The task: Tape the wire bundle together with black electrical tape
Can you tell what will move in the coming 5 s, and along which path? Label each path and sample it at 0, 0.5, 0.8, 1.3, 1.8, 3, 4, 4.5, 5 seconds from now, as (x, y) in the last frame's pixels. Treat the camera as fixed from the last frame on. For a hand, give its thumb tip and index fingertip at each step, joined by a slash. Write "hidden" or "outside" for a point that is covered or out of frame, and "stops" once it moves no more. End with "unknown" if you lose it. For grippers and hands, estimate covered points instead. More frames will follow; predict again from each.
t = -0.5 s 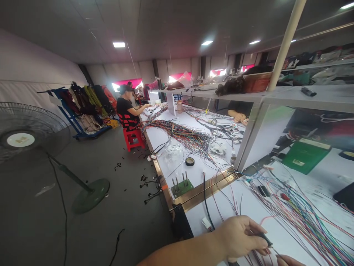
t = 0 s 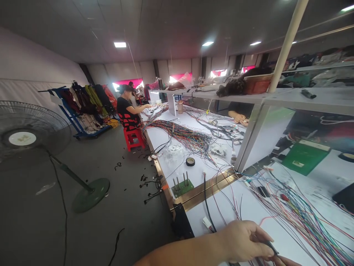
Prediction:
black electrical tape roll: hidden hidden hidden hidden hidden outside (269, 244) (248, 241) outside
wire bundle with black connectors: (272, 250) (250, 237) (231, 228) (238, 234) outside (256, 250) (248, 237) (248, 242) (256, 239)
left hand: (280, 259)/(272, 240) (257, 235)/(258, 230) (227, 205)/(229, 208) (234, 229)/(236, 218) outside (255, 236)/(248, 229) (255, 240)/(247, 231) (249, 227)/(245, 221) (256, 231)/(254, 229)

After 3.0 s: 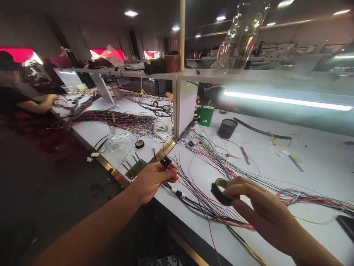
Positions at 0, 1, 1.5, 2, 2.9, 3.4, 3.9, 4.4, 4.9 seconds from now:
black electrical tape roll: (222, 192) (180, 167) (171, 173) (188, 177) (193, 175) (204, 174) (200, 171) (190, 187) (205, 179)
wire bundle with black connectors: (180, 177) (175, 173) (174, 175) (177, 170) (183, 173) (185, 164) (186, 168) (183, 170) (190, 176)
left hand: (178, 170)/(176, 169) (178, 171)/(176, 170) (173, 166)/(172, 165) (176, 165)/(176, 166) (178, 170)/(182, 170) (174, 154)/(178, 158) (185, 165)/(192, 164) (183, 163)/(187, 162) (187, 169)/(194, 166)
right hand: (235, 203)/(228, 196) (189, 166)/(188, 159) (186, 176)/(179, 169) (191, 174)/(185, 165) (194, 177)/(190, 172) (199, 174)/(195, 169) (198, 176)/(195, 172) (196, 188)/(183, 183) (204, 182)/(201, 176)

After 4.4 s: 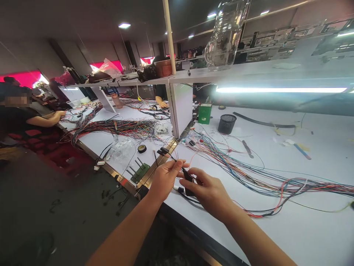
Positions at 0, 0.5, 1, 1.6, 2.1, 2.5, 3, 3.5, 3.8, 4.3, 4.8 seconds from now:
black electrical tape roll: (189, 185) (203, 176) (193, 187) (201, 188) (208, 180) (206, 181) (206, 185) (205, 187) (212, 182) (208, 180) (207, 179)
wire bundle with black connectors: (182, 169) (190, 174) (188, 172) (193, 172) (193, 175) (197, 175) (195, 173) (201, 168) (200, 174) (203, 185) (203, 187)
left hand: (181, 162)/(186, 162) (186, 168)/(193, 164) (188, 164)/(192, 164) (189, 163)/(198, 159) (180, 163)/(186, 162) (196, 171)/(203, 169) (193, 166)/(197, 165) (202, 162)/(206, 161) (189, 163)/(195, 166) (204, 179)/(204, 181) (203, 180)/(202, 181)
right hand: (196, 186)/(182, 181) (205, 179)/(202, 173) (201, 186)/(188, 178) (208, 185)/(201, 171) (207, 176)/(202, 174) (207, 182)/(206, 176) (213, 186)/(203, 178) (216, 185)/(209, 173) (213, 185)/(206, 177) (211, 185)/(208, 183) (215, 186)/(208, 172)

